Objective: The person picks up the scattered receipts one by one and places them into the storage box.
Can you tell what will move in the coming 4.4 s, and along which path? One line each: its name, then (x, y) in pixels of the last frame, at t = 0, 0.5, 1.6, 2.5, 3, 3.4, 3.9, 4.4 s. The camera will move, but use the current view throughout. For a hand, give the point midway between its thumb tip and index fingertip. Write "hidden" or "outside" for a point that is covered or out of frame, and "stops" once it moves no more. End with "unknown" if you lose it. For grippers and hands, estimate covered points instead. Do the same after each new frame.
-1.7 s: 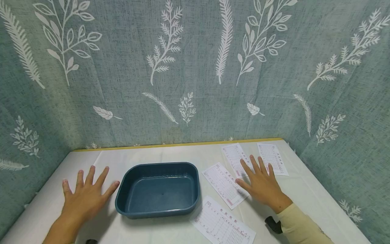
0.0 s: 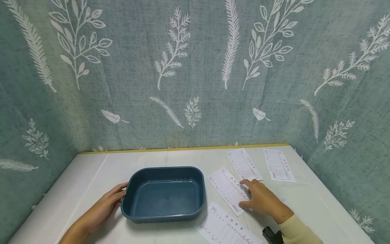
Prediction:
white receipt with red print: (230, 191) (230, 191) (230, 191) (230, 187) (232, 182) (233, 174) (232, 171) (227, 173)
right hand: (233, 193) (233, 194) (233, 191) (237, 189) (240, 182) (241, 175) (240, 173) (236, 175)

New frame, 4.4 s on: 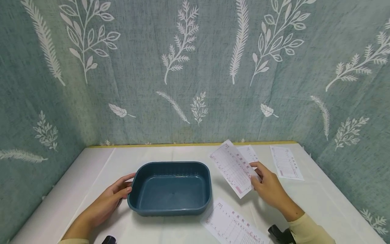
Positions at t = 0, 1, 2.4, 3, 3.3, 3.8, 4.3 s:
white receipt with red print: (234, 169) (221, 177) (197, 179) (187, 180) (184, 183) (181, 189) (179, 193)
right hand: (243, 171) (233, 178) (211, 180) (201, 180) (197, 180) (193, 184) (192, 188)

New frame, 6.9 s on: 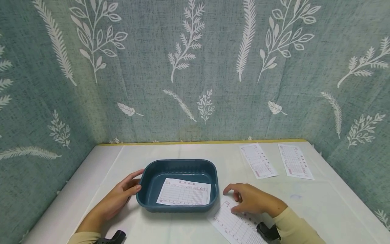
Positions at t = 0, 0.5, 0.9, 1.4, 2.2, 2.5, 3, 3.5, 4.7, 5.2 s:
white receipt with red print: (238, 224) (238, 224) (238, 224) (238, 224) (237, 225) (237, 226) (235, 226) (228, 210) (218, 182) (206, 180)
right hand: (222, 202) (223, 202) (224, 202) (222, 202) (233, 209) (234, 211) (227, 209) (223, 189) (222, 169) (210, 167)

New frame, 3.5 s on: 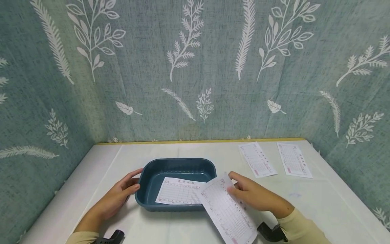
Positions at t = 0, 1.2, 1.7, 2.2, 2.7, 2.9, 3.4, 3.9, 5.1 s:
white receipt with red print: (227, 209) (217, 181) (205, 179) (193, 177) (187, 179) (184, 178) (184, 183) (183, 187) (183, 189)
right hand: (222, 188) (221, 168) (209, 166) (199, 163) (189, 163) (186, 163) (182, 169) (182, 176) (187, 165)

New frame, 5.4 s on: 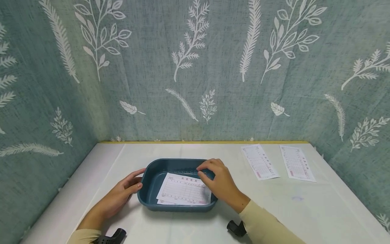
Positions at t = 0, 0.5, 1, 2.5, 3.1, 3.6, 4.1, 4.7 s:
white receipt with red print: (260, 162) (260, 162) (260, 162) (260, 162) (258, 160) (259, 160) (254, 159) (250, 157)
right hand: (193, 171) (202, 178) (216, 170) (252, 160) (257, 163) (259, 165) (259, 164) (257, 159)

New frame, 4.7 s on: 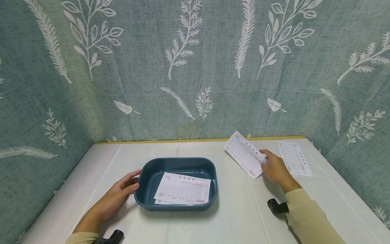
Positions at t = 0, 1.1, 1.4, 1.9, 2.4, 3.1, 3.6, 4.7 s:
white receipt with red print: (246, 155) (238, 148) (234, 148) (226, 150) (212, 158) (181, 175) (173, 185) (175, 189)
right hand: (254, 156) (248, 150) (244, 150) (236, 151) (224, 158) (194, 170) (186, 176) (185, 180)

